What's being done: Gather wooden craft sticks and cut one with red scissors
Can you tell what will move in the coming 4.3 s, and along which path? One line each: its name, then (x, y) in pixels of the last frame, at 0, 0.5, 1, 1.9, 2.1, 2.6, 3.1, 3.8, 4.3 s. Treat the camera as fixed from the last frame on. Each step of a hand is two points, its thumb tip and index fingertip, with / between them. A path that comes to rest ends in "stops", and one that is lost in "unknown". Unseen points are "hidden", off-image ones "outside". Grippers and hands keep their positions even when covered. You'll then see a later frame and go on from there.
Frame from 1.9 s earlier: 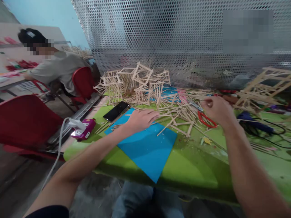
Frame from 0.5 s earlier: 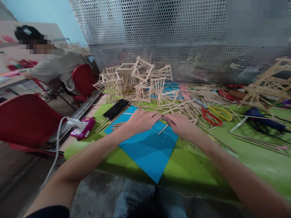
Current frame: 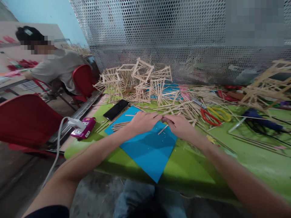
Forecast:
bundle of wooden craft sticks: (120, 126) (120, 126) (120, 126) (120, 126) (120, 126) (120, 126) (120, 126) (133, 126) (157, 130)
left hand: (155, 120)/(159, 117) (153, 120)/(161, 115) (158, 118)/(163, 115) (153, 112)/(153, 113) (150, 114)/(147, 115) (142, 124)/(138, 119) (139, 126)/(132, 120) (144, 124)/(137, 127) (164, 131)/(153, 135)
right hand: (164, 119)/(162, 124) (165, 119)/(165, 124) (175, 112)/(171, 113) (189, 106)/(186, 106) (193, 105)/(189, 106) (181, 112)/(178, 113) (181, 112)/(177, 113) (170, 117)/(167, 119) (164, 120)/(160, 115)

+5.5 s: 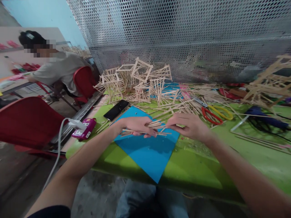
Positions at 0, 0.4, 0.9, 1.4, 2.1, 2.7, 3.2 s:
bundle of wooden craft sticks: (144, 128) (143, 131) (143, 131) (148, 130) (149, 129) (152, 126) (153, 123)
left hand: (159, 138)/(152, 139) (161, 136)/(152, 138) (161, 133)/(153, 136) (168, 128)/(156, 133) (166, 123)/(159, 128) (166, 121)/(160, 125) (167, 121)/(161, 122)
right hand: (169, 128)/(165, 127) (169, 127)/(165, 127) (170, 121)/(169, 123) (171, 117)/(170, 118) (170, 117)/(169, 119) (175, 110)/(175, 111) (171, 113)/(170, 114)

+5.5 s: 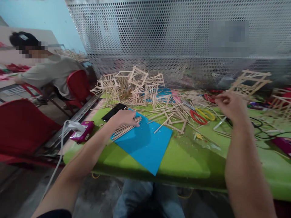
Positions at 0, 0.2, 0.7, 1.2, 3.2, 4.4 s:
red and yellow handled scissors: (197, 113) (197, 113) (198, 109) (197, 107) (211, 95) (190, 99)
single wooden craft stick: hidden hidden hidden hidden (155, 106) (157, 113)
left hand: (139, 126)/(133, 120) (141, 127)/(134, 119) (146, 117)/(139, 117) (146, 116)/(140, 117) (151, 113)/(151, 114) (149, 116)/(149, 116)
right hand: (211, 104)/(212, 102) (196, 118)/(200, 115) (197, 109)/(200, 109) (194, 111)/(195, 113) (197, 99)/(200, 101) (174, 109)/(179, 106)

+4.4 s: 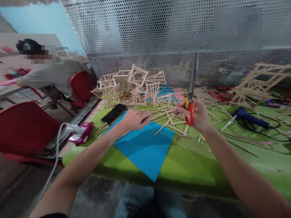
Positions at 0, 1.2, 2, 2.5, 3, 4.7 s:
red and yellow handled scissors: (190, 99) (187, 100) (173, 112) (171, 114) (170, 115) hidden
single wooden craft stick: (157, 114) (138, 112) (140, 115) (139, 114) (138, 114) (139, 118)
left hand: (149, 117)/(149, 117) (156, 118)/(153, 117) (157, 119)/(153, 119) (157, 119)/(154, 119) (156, 119)/(156, 118) (154, 119)/(156, 116)
right hand: (175, 109)/(181, 106) (175, 106)/(180, 106) (160, 121)/(166, 118) stops

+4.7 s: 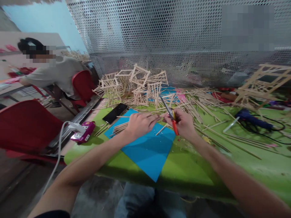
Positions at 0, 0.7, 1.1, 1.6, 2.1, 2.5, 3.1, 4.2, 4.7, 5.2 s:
red and yellow handled scissors: hidden (181, 119) (184, 113) (179, 119) (179, 113) (179, 112) (192, 103) (171, 118) stops
single wooden craft stick: (141, 117) (156, 125) (159, 119) (160, 121) (160, 116) (160, 115) (161, 115) (153, 110) stops
left hand: (156, 119)/(157, 116) (159, 125)/(160, 124) (158, 121)/(158, 120) (158, 122)/(158, 122) (156, 118)/(159, 117) (156, 119)/(157, 122) (157, 118)/(158, 123) (154, 111)/(157, 112) (154, 111)/(157, 115) (153, 110)/(154, 118)

